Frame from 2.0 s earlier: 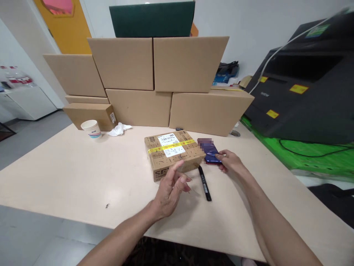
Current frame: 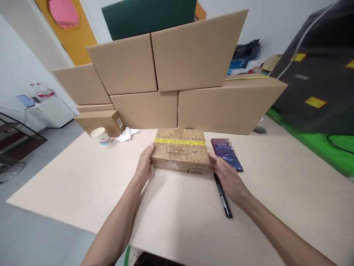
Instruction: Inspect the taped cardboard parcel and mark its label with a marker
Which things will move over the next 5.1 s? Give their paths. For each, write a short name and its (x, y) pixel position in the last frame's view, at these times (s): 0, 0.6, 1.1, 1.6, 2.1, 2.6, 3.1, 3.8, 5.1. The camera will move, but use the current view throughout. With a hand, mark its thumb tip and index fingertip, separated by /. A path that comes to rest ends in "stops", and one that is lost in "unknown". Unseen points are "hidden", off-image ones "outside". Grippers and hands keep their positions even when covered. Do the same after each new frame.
cardboard parcel with yellow tape and white label: (180, 150) (178, 148) (178, 148) (178, 145) (177, 153) (175, 154) (173, 155) (161, 150) (172, 151)
black marker: (223, 196) (223, 196) (221, 185) (216, 166) hidden hidden hidden (210, 150) hidden
left hand: (153, 143)/(160, 144) (145, 142)/(151, 141) (149, 142)/(154, 143) (146, 140)/(157, 140) (145, 142)/(149, 143) (142, 139)/(151, 141) (148, 141)/(154, 142) (141, 141)/(142, 137) (142, 141)/(144, 135)
right hand: (215, 159)/(205, 153) (206, 166)/(201, 154) (217, 179)/(207, 166) (207, 140)/(197, 141) (213, 140)/(202, 140) (208, 145)/(199, 140) (205, 147)/(192, 143) (204, 152)/(199, 154) (185, 173)/(188, 150)

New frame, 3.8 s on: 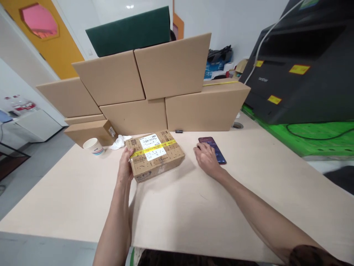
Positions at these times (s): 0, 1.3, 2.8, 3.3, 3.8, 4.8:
cardboard parcel with yellow tape and white label: (155, 154) (164, 155) (164, 146) (161, 152) (164, 145) (176, 147)
black marker: (199, 149) hidden (187, 169) stops
left hand: (135, 149)/(135, 144) (136, 148)/(137, 142) (147, 156)/(139, 141) (141, 157)/(122, 141) (149, 154)/(140, 140) (153, 162)/(152, 144)
right hand: (193, 151)/(190, 153) (177, 173)/(176, 153) (196, 147)/(184, 151) (206, 144)/(192, 139) (189, 152)/(184, 145) (199, 141)/(191, 139)

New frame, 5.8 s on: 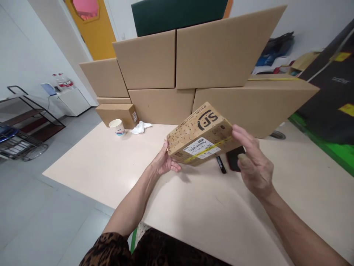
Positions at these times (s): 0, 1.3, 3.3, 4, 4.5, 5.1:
cardboard parcel with yellow tape and white label: (200, 136) (198, 139) (218, 188) (196, 175) (193, 168) (193, 149)
black marker: (220, 163) (220, 163) (220, 163) (220, 163) (220, 163) (225, 156)
left hand: (163, 141)/(185, 150) (170, 140)/(179, 146) (196, 179)/(186, 141) (179, 150)/(179, 136) (174, 150)/(173, 135) (164, 150)/(162, 148)

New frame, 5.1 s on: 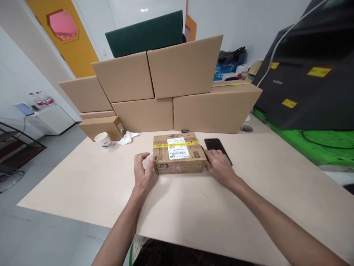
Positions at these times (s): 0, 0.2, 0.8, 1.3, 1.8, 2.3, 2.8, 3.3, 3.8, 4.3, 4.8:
black marker: (206, 154) (209, 152) (221, 140) (235, 144) (198, 136) (194, 140) (189, 143) (202, 148) (225, 178) (217, 180) (217, 180)
left hand: (152, 157)/(150, 156) (158, 161)/(155, 148) (171, 170)/(166, 159) (171, 171)/(167, 158) (171, 171)/(167, 159) (171, 171)/(167, 159) (171, 170)/(167, 159) (171, 170)/(167, 159) stops
right hand: (204, 157)/(202, 152) (206, 162)/(202, 159) (221, 150)/(218, 141) (234, 137)/(240, 141) (202, 137)/(205, 135) (192, 142)/(196, 144) (188, 144)/(194, 150) (204, 146)/(207, 149) (237, 174)/(225, 174) (219, 152)/(223, 146) (207, 150)/(220, 139)

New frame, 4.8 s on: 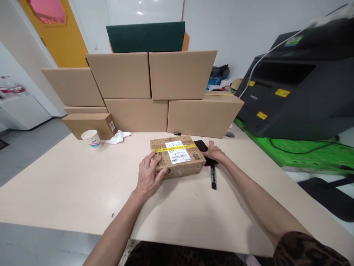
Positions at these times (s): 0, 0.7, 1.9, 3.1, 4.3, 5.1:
smartphone: (205, 152) (214, 134) (181, 145) (180, 147) (224, 144) (257, 136)
left hand: (164, 168)/(160, 158) (162, 168)/(158, 157) (178, 168)/(171, 152) (178, 168)/(172, 152) (174, 169)/(170, 154) (174, 171)/(171, 157)
right hand: (197, 153)/(208, 143) (213, 131)/(214, 139) (187, 155)/(184, 145) (185, 159)/(183, 147) (222, 155)/(226, 149) (225, 159)/(228, 148)

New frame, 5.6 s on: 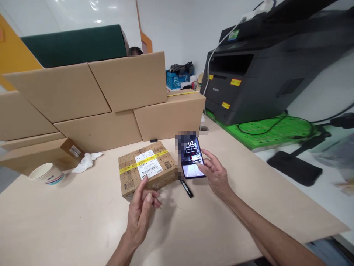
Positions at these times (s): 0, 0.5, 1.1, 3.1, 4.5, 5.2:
cardboard parcel with yellow tape and white label: (148, 169) (148, 169) (148, 169) (148, 169) (140, 171) (135, 176)
black marker: (186, 187) (186, 187) (186, 187) (186, 187) hidden (180, 176)
left hand: (148, 195)/(146, 177) (147, 193)/(145, 178) (147, 195)/(145, 178) (122, 192)/(121, 179) (113, 173)/(116, 166) (108, 178)/(109, 174)

